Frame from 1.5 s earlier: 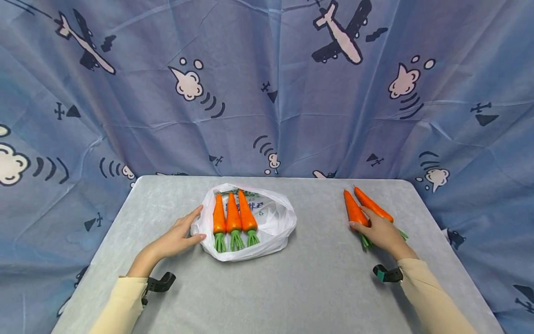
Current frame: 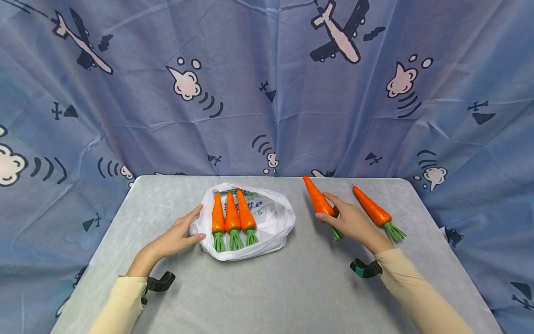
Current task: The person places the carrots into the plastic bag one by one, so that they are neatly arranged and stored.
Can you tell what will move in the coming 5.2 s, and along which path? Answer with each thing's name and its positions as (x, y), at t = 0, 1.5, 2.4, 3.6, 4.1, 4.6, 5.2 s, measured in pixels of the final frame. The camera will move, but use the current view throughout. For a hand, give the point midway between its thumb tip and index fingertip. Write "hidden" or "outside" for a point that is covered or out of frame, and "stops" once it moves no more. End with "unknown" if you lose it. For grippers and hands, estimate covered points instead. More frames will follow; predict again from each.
orange carrot with green top: (321, 204) (280, 204) (253, 214) (261, 212) stops
right hand: (328, 203) (287, 204) (261, 213) (266, 207) stops

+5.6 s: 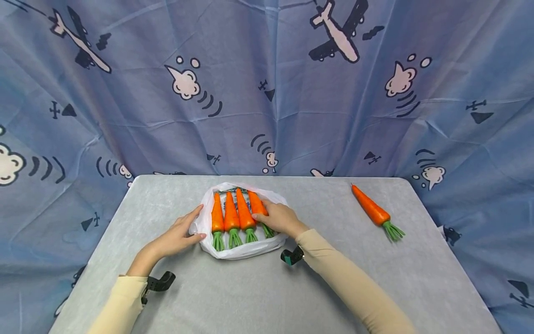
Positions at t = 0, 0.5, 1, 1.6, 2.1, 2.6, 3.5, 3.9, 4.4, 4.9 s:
right hand: (265, 206) (266, 207) (266, 208) (266, 209) (266, 209) (273, 206) (282, 210) (284, 205) (283, 208) (295, 201)

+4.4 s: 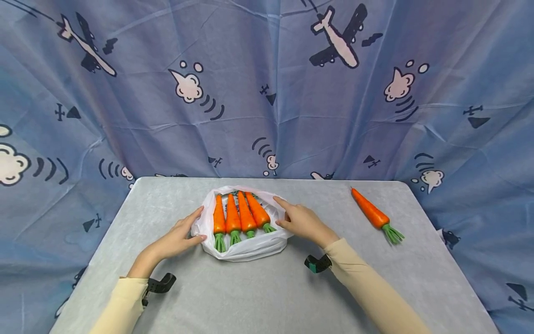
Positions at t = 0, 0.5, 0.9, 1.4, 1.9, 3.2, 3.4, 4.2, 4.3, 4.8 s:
orange carrot with green top: (374, 213) (374, 213) (374, 213) (374, 213) (374, 213) (373, 212) (372, 211) (371, 213) (370, 212) (358, 208)
right hand: (284, 210) (295, 203) (314, 201) (340, 202) (365, 200) (382, 212) (381, 212) (379, 210) (377, 210) (364, 207)

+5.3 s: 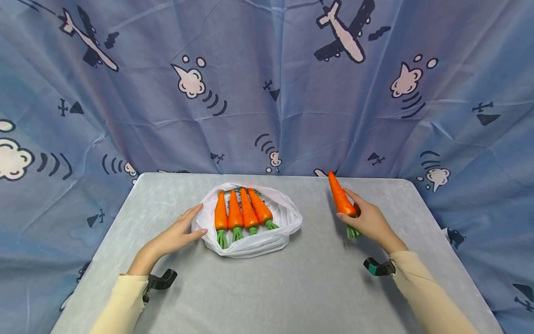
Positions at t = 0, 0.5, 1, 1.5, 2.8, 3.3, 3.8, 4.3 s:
orange carrot with green top: (343, 201) (331, 201) (317, 203) (303, 205) (280, 215) (281, 213) (277, 210) (273, 204)
right hand: (349, 202) (336, 201) (321, 202) (308, 204) (288, 216) (289, 215) (285, 210) (281, 205)

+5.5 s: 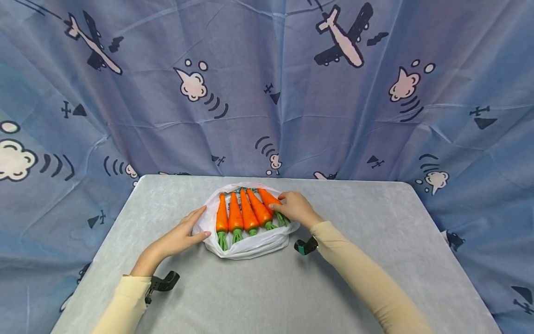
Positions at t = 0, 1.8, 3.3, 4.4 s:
right hand: (283, 203) (287, 202) (288, 208) (287, 213)

